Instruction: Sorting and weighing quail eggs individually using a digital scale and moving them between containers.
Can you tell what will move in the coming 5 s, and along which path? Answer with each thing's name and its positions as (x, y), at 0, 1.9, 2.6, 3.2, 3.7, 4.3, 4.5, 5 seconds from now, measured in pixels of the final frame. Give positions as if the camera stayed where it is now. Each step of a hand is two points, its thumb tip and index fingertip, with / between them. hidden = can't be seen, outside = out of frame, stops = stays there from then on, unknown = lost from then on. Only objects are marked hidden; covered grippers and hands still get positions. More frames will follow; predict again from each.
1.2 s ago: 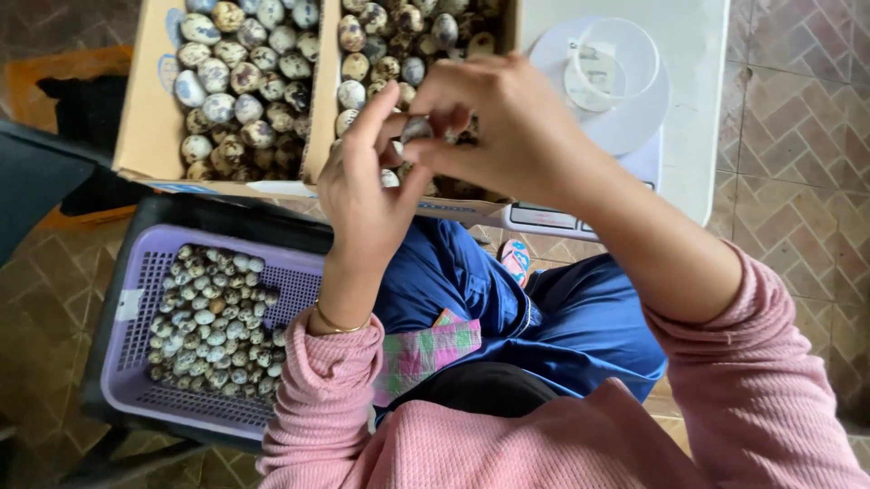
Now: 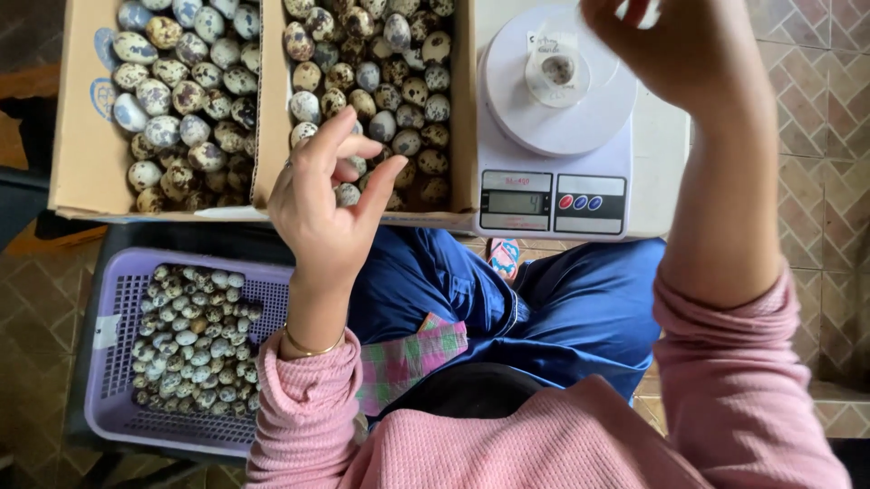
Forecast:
gray quail egg with dark blotches: (557, 69) (557, 69) (557, 69) (557, 69) (557, 69) (564, 53) (575, 44) (577, 42)
left hand: (401, 146)/(345, 112) (371, 153)/(349, 136) (371, 150)/(350, 137) (375, 148)/(351, 135) (379, 151)/(356, 134) (384, 153)/(358, 136) (389, 149)/(362, 134) (391, 150)/(367, 135)

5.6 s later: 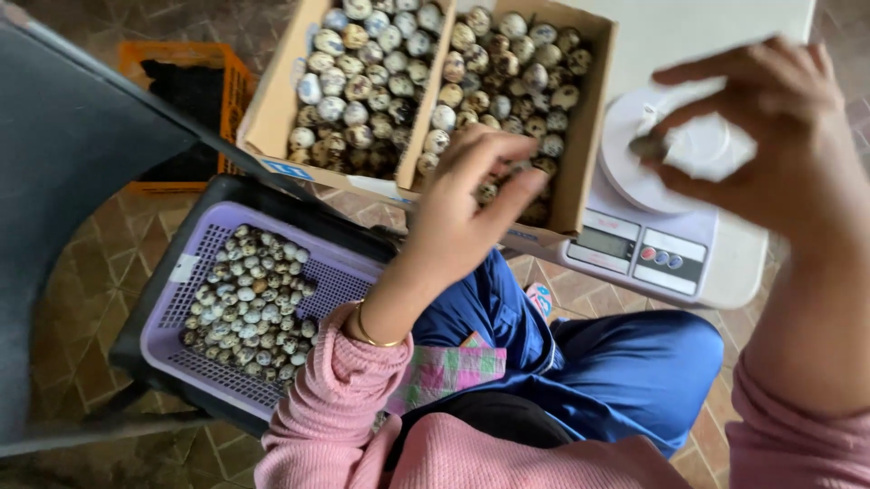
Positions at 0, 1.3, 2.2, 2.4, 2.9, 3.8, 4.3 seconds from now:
gray quail egg with dark blotches: (648, 145) (338, 126) hidden hidden hidden hidden hidden
left hand: (543, 179)/(541, 147) (349, 136)/(344, 114) unknown
right hand: (648, 148)/(671, 131) (789, 157)/(776, 151) (780, 142)/(785, 120) (786, 137)/(790, 119) (788, 137)/(791, 117) (790, 141)/(788, 123) (787, 141)/(786, 127)

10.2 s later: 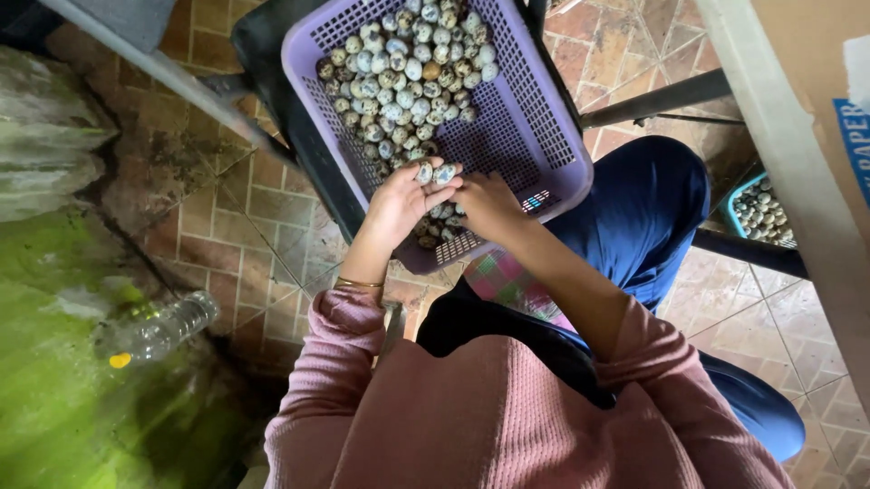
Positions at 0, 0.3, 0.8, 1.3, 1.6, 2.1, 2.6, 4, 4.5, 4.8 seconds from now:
cream quail egg with blue-gray patches: (443, 174) (444, 179) (450, 178) (491, 175) (604, 192) outside hidden outside outside outside
tan quail egg with brown spots: (423, 174) (424, 182) (428, 186) (539, 236) (649, 285) outside outside outside stops
heavily dark-speckled quail egg: hidden (469, 203) (475, 181) (525, 183) (662, 202) outside outside hidden outside outside
left hand: (417, 163)/(441, 159) (424, 169)/(439, 164) (433, 177)/(449, 162) (482, 178)/(493, 155) (593, 188)/(606, 156) outside outside outside outside outside
right hand: (463, 219)/(455, 199) (471, 211)/(466, 201) (486, 184)/(473, 168) (535, 174)/(516, 162) (616, 204)/(632, 165) outside outside unknown

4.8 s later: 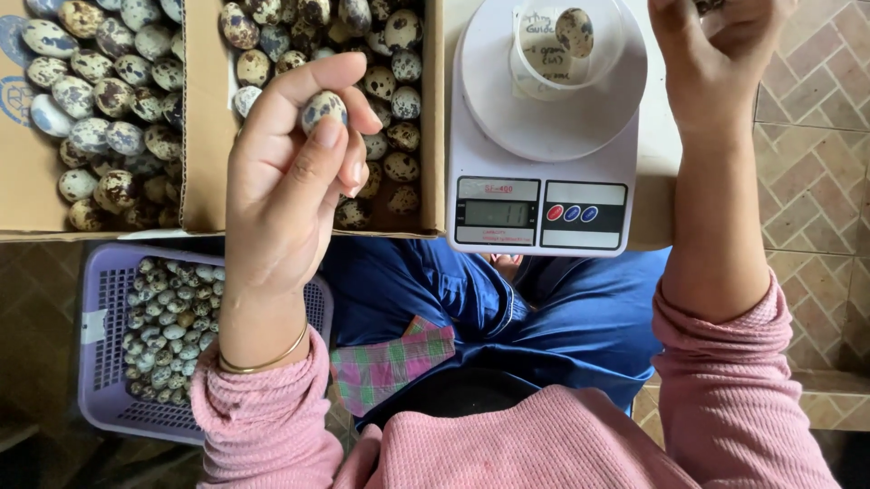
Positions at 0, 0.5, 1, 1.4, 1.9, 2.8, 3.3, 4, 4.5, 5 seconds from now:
heavily dark-speckled quail egg: (708, 4) (702, 6) (696, 7) (694, 11) (690, 12) (691, 13) (698, 15) (708, 18) outside outside
left hand: (339, 130)/(354, 66) (335, 130)/(348, 66) (338, 134)/(351, 70) (336, 132)/(353, 69) (333, 134)/(357, 70) (317, 134)/(343, 66) (310, 117)/(334, 47) (338, 131)/(357, 58) (342, 132)/(356, 61) (339, 123)/(352, 49)
right hand: outside/(696, 38) outside/(686, 26) outside/(688, 40) outside/(655, 18) outside (642, 3)/outside unknown

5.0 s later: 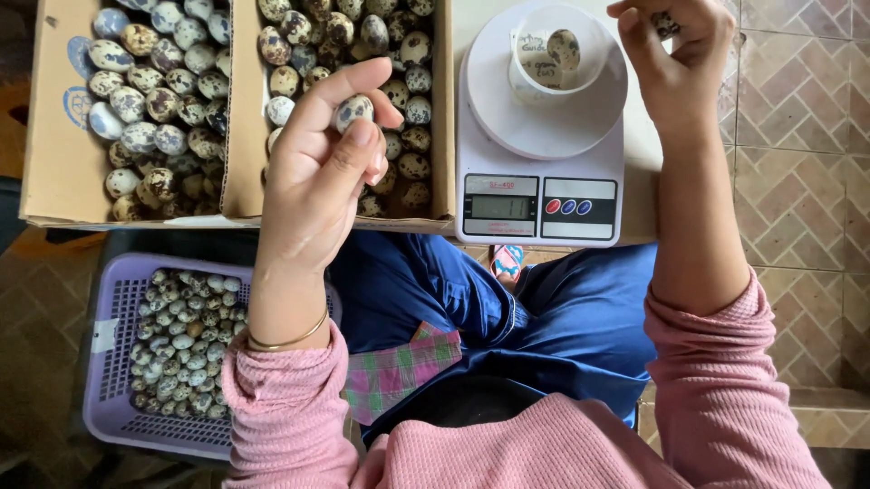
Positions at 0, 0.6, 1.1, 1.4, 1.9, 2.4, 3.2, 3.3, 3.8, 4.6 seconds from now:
cream quail egg with blue-gray patches: (353, 114) (357, 116) (353, 119) (347, 122) (334, 121) (331, 125) (154, 166) (156, 172) (184, 167) (227, 151)
tan quail egg with brown spots: (563, 49) (563, 49) (563, 49) (563, 49) (549, 47) (556, 49) (414, 44) (363, 71) (281, 62) (269, 76)
heavily dark-speckled quail egg: (665, 24) (662, 28) (665, 30) (687, 7) hidden hidden hidden hidden hidden hidden
left hand: (370, 127)/(382, 70) (371, 130)/(383, 70) (367, 131)/(379, 74) (358, 131)/(370, 72) (352, 135)/(366, 73) (350, 139)/(361, 73) (189, 165)/(141, 104) (189, 163)/(137, 115) (212, 159)/(167, 115) (253, 150)/(217, 102)
right hand: (623, 14)/(616, 11) (620, 18)/(615, 16) (624, 21)/(622, 15) outside/(645, 8) (553, 41)/(585, 27) (546, 49)/(590, 22) (440, 36)/(462, 7) (388, 62)/(398, 33) (315, 60)/(312, 26) (525, 11)/(529, 26)

